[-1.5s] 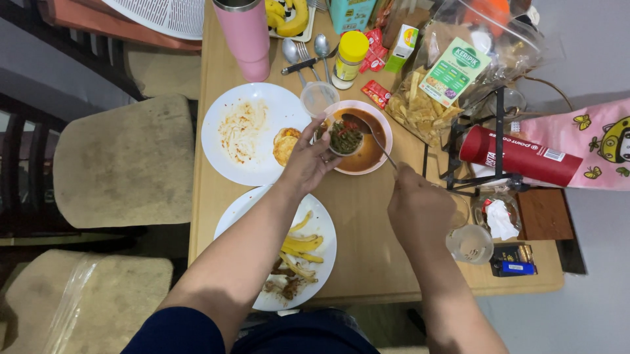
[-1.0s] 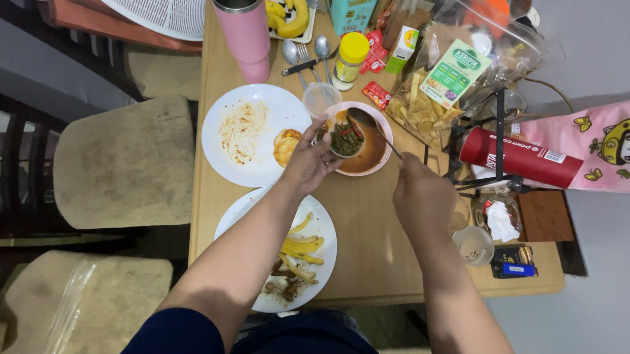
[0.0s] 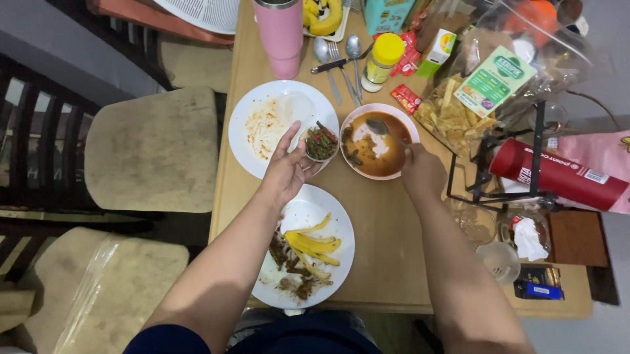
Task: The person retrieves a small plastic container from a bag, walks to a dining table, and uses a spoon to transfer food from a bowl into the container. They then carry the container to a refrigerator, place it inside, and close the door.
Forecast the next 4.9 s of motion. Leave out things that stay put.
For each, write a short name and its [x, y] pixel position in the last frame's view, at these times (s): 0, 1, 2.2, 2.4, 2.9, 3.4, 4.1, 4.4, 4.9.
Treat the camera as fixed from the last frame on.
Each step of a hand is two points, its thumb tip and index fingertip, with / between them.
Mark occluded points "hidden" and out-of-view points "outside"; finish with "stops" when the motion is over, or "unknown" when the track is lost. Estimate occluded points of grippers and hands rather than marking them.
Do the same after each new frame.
small clear plastic container with hinged lid: [320, 144] [324, 152] [338, 146] [351, 146] [358, 145] [357, 141] [322, 145] stops
metal spoon: [397, 139] [397, 175] [399, 155] [399, 155] [399, 147] [405, 139] [371, 150] [397, 150] [362, 154]
left hand: [304, 144]/[297, 128] [309, 150]/[304, 132] [322, 143]/[316, 124] [336, 142]/[330, 122] [343, 137]/[338, 123] [340, 137]/[336, 121] [305, 140]/[299, 123] [302, 139]/[296, 124] [301, 143]/[295, 126]
right hand: [410, 151]/[409, 152] [422, 185]/[417, 181] [423, 177]/[415, 178] [426, 175]/[419, 172] [425, 173]/[421, 165] [434, 169]/[427, 162] [389, 161]/[384, 160] [411, 166]/[409, 168] [376, 171]/[372, 174]

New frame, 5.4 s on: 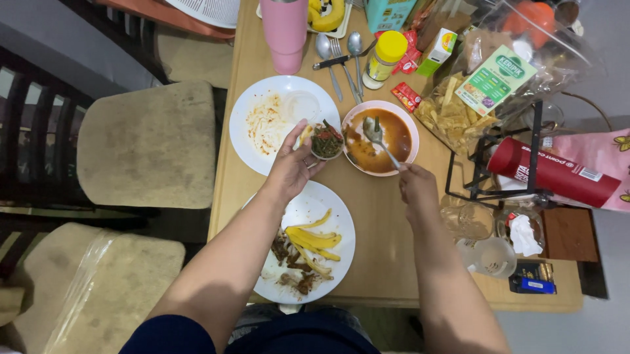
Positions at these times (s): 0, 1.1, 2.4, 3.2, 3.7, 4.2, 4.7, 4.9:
small clear plastic container with hinged lid: [326, 144] [345, 140] [322, 144] [323, 144] [325, 144] [325, 144] [320, 146] [318, 145]
metal spoon: [385, 149] [386, 139] [368, 150] [373, 152] [379, 159] [391, 151] [362, 155] [361, 159]
left hand: [310, 138]/[304, 121] [329, 134]/[324, 117] [306, 140]/[299, 122] [306, 140]/[299, 122] [309, 140]/[302, 122] [309, 140]/[302, 122] [303, 142]/[297, 125] [301, 141]/[295, 124]
right hand: [401, 167]/[396, 166] [415, 164]/[406, 156] [382, 162]/[377, 161] [392, 165]/[388, 164] [403, 170]/[397, 168] [407, 166]/[402, 166] [377, 169]/[370, 173] [374, 171]/[370, 174]

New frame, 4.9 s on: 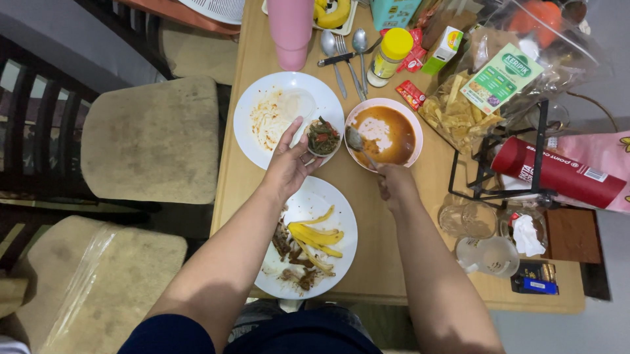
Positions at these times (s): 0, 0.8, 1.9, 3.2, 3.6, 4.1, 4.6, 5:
small clear plastic container with hinged lid: [323, 140] [336, 137] [335, 140] [340, 138] [344, 137] [341, 137] [315, 137] [305, 158]
metal spoon: [365, 154] [376, 142] [397, 160] [384, 136] [381, 135] [380, 131] [380, 157] [331, 217]
left hand: [306, 135]/[300, 119] [319, 132]/[314, 115] [318, 135]/[314, 116] [322, 134]/[318, 115] [327, 132]/[323, 115] [323, 132]/[320, 115] [296, 135]/[291, 118] [285, 155]/[282, 135]
right hand: [378, 167]/[374, 170] [398, 162]/[392, 156] [410, 177]/[406, 176] [409, 156]/[401, 149] [411, 164]/[405, 156] [408, 158]/[402, 150] [410, 184]/[404, 187] [356, 226]/[354, 228]

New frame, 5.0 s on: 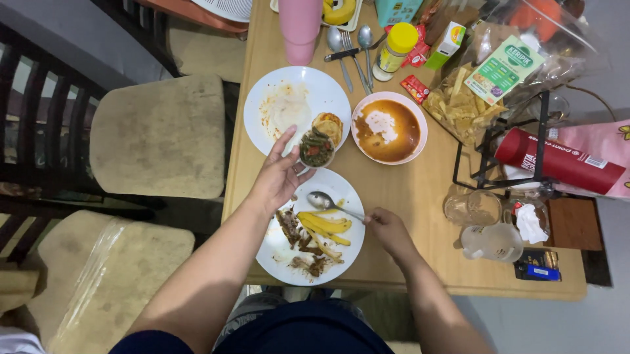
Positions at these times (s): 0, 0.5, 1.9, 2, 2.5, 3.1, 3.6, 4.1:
small clear plastic container with hinged lid: [316, 150] [317, 166] [303, 176] [303, 179] [307, 192] [309, 201] stops
pink shallow bowl: [389, 129] [389, 129] [387, 143] [384, 145] [372, 159] [359, 155] [352, 152] [346, 154]
left hand: [297, 147]/[293, 128] [295, 166]/[292, 147] [284, 176]/[280, 158] [285, 176]/[281, 156] [287, 192]/[283, 172] [290, 199]/[288, 179] stops
right hand: [365, 217]/[363, 220] [397, 185]/[397, 182] [414, 180]/[423, 178] [416, 181]/[424, 179] [416, 191]/[421, 187] [414, 185]/[417, 181] [408, 179]/[411, 175] [404, 180]/[407, 176]

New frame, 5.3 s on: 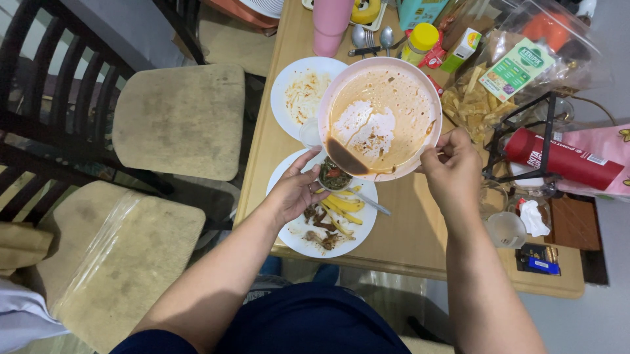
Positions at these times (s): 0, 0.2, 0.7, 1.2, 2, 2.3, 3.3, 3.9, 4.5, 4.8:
small clear plastic container with hinged lid: [335, 175] [335, 175] [334, 175] [334, 174] [334, 173] [333, 172] [331, 170] [330, 171] [325, 167] [323, 169]
pink shallow bowl: [379, 119] [380, 119] [377, 118] [376, 117] [370, 117] [363, 121] [346, 140] [355, 130] [412, 125] [413, 142]
left hand: [320, 167]/[319, 151] [320, 166]/[319, 149] [318, 167]/[318, 150] [318, 166]/[318, 148] [318, 165]/[317, 148] [317, 164]/[316, 147] [311, 164]/[310, 149] [309, 164]/[308, 149] [305, 163]/[306, 146] [304, 164]/[305, 147]
right hand: [433, 149]/[436, 146] [432, 148]/[436, 147] [431, 148]/[434, 146] [433, 148]/[435, 147] [430, 149]/[433, 144] [430, 148]/[432, 144] [420, 163]/[419, 169] [425, 157]/[425, 164] [440, 171]/[445, 171] [425, 178]/[434, 180]

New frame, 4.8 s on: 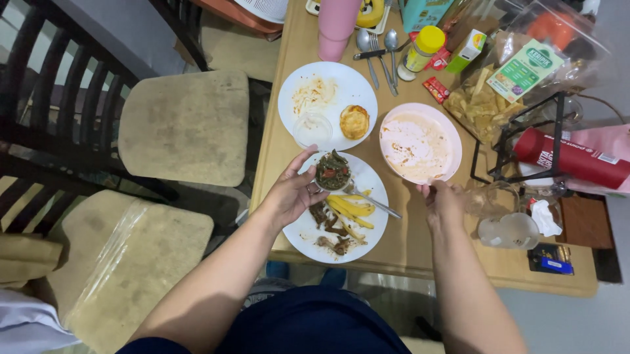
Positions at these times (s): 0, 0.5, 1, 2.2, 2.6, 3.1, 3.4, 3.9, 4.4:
small clear plastic container with hinged lid: [333, 173] [326, 172] [328, 176] [330, 177] [317, 171] [317, 178] [317, 192] [197, 272] outside
left hand: [314, 169]/[314, 152] [307, 167]/[309, 149] [311, 168]/[314, 149] [314, 166]/[320, 152] [301, 162]/[308, 146] [298, 171]/[303, 153] [296, 190]/[296, 169] [169, 289]/[159, 258] outside
right hand: [433, 180]/[442, 181] [423, 181]/[430, 185] [368, 148]/[368, 139] [371, 152]/[369, 144] [381, 165]/[374, 162] [375, 158]/[358, 158] [385, 151]/[357, 151] [222, 192]/[193, 200] outside

